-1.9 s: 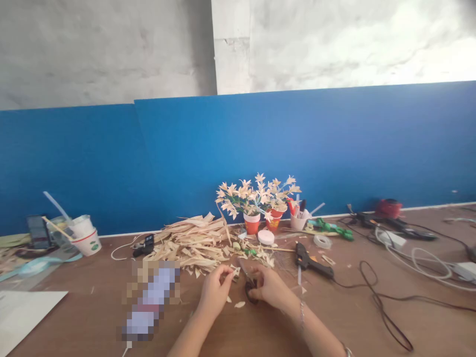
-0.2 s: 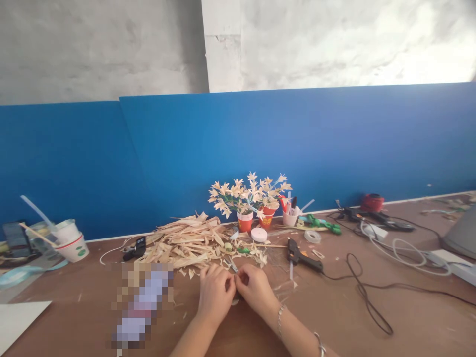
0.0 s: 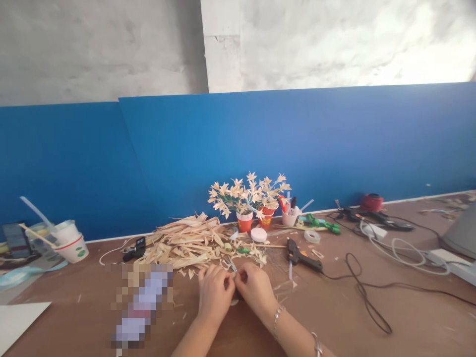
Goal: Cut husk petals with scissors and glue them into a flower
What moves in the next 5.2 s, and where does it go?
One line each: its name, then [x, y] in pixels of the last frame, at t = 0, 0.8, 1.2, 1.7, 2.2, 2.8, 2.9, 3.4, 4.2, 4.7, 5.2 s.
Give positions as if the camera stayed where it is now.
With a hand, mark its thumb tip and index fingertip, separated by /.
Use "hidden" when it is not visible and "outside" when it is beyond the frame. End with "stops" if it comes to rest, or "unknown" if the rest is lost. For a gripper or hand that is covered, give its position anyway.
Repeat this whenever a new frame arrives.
pale husk petal: hidden hidden hidden [231, 281] [231, 281] [233, 281] [232, 280] [230, 279] [232, 277] [233, 277] [225, 271]
left hand: [228, 276]/[231, 284] [225, 277]/[228, 284] [211, 273]/[214, 276] [215, 279]/[220, 282] [223, 277]/[227, 270] [226, 291]/[232, 292] [226, 285]/[231, 289] [225, 286]/[230, 271] [227, 280]/[230, 285] [227, 278]/[229, 284] [219, 273]/[222, 273]

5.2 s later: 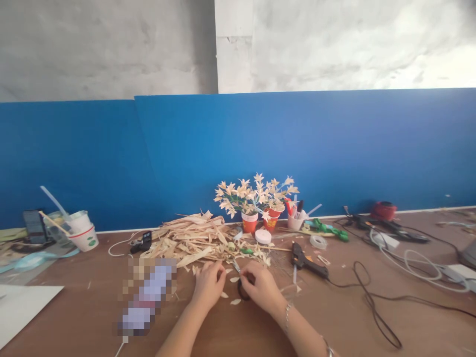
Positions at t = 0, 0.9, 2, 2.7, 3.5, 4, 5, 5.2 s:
pale husk petal: [236, 301] [233, 280] [236, 280] [236, 278] [227, 277] hidden hidden hidden
pale husk petal: [224, 295] [224, 295] [224, 295] [224, 295] [224, 295] [222, 296] [235, 279] [235, 279]
left hand: [222, 272]/[225, 273] [227, 269]/[226, 284] [231, 279]/[233, 286] [231, 277]/[234, 282] [223, 275]/[226, 282] [213, 272]/[224, 265] [231, 278]/[239, 278] [231, 276]/[235, 279]
right hand: [247, 278]/[242, 280] [242, 279]/[238, 281] [242, 279]/[240, 284] [242, 277]/[240, 282] [247, 275]/[245, 279] [224, 301]/[222, 300] [236, 271]/[239, 283] [241, 273]/[237, 277]

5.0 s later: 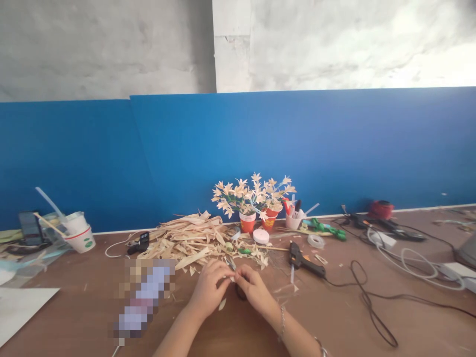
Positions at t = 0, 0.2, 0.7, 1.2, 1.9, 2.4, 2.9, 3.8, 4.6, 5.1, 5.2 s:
pale husk petal: [222, 304] [222, 304] hidden hidden [223, 304] [229, 273] [232, 274] [235, 279] hidden hidden hidden
left hand: [229, 278]/[236, 278] [229, 276]/[233, 279] [228, 276]/[230, 282] [227, 276]/[229, 281] [211, 259]/[212, 268] [223, 275]/[233, 270] [231, 272]/[233, 276] [230, 280]/[232, 286] [208, 263]/[211, 267] [215, 265]/[219, 270] [216, 266]/[220, 271]
right hand: [234, 271]/[236, 283] [239, 273]/[235, 277] [241, 275]/[239, 280] [240, 275]/[237, 279] [226, 304]/[224, 302] [235, 276]/[234, 282] [236, 277]/[233, 276] [241, 280]/[237, 283] stops

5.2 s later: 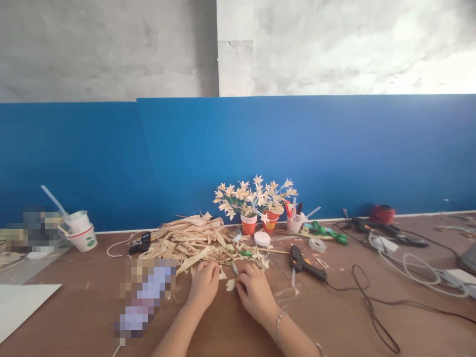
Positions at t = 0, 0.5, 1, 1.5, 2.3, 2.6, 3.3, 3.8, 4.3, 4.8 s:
pale green thread spool: hidden hidden hidden [228, 250] [220, 260] [220, 260] [243, 247] [268, 232] [210, 250] hidden
left hand: [217, 268]/[221, 273] [220, 267]/[219, 280] [220, 270]/[217, 283] [208, 259]/[211, 260] [215, 266]/[219, 269] [216, 266]/[219, 269] [186, 257]/[186, 258] [167, 261]/[162, 267] [204, 254]/[202, 256] [209, 258]/[207, 256]
right hand: [240, 281]/[237, 287] [244, 274]/[241, 281] [236, 248]/[235, 248] [231, 251]/[231, 254] [223, 265]/[224, 270] [225, 264]/[225, 269] [247, 246]/[244, 245] [278, 235]/[279, 233] [224, 257]/[224, 259] [221, 258]/[224, 265]

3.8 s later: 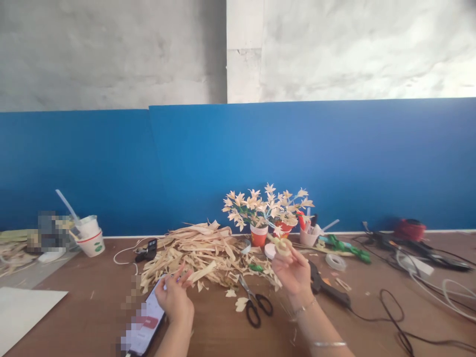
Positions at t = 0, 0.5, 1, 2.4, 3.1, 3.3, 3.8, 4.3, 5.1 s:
pale green thread spool: [281, 247] [217, 263] hidden hidden hidden hidden hidden hidden hidden
left hand: [173, 272]/[168, 278] [211, 267]/[209, 268] [216, 271]/[215, 269] [227, 275]/[226, 287] [231, 289]/[236, 293] [232, 292]/[237, 296] [233, 298]/[240, 296] [238, 299]/[245, 302] [229, 283]/[230, 282]
right hand: [292, 250]/[293, 247] [232, 270]/[232, 272] [230, 272]/[232, 280] [228, 280]/[233, 288] [230, 270]/[236, 280] [230, 272]/[233, 284] [229, 275]/[229, 287] [230, 274]/[237, 293] [234, 285]/[232, 285]

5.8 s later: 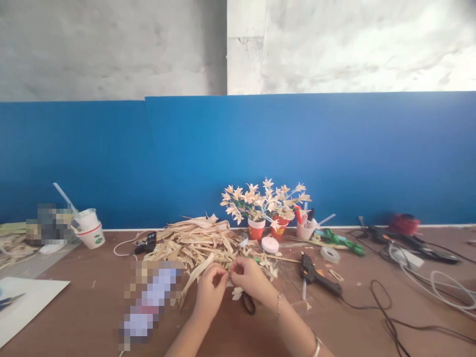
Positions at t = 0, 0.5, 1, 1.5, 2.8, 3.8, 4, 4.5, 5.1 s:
left hand: [227, 273]/[228, 279] [228, 269]/[229, 280] [231, 269]/[230, 278] [236, 276]/[233, 282] [230, 268]/[227, 274] [237, 280]/[241, 282] [235, 278]/[239, 282] [234, 277]/[236, 282] [230, 269]/[229, 275]
right hand: [234, 277]/[230, 276] [234, 274]/[228, 275] [237, 274]/[232, 276] [244, 280]/[240, 283] [245, 279]/[242, 279] [245, 280]/[241, 271] [245, 278]/[241, 272] [246, 275]/[243, 271] [237, 285]/[238, 274]

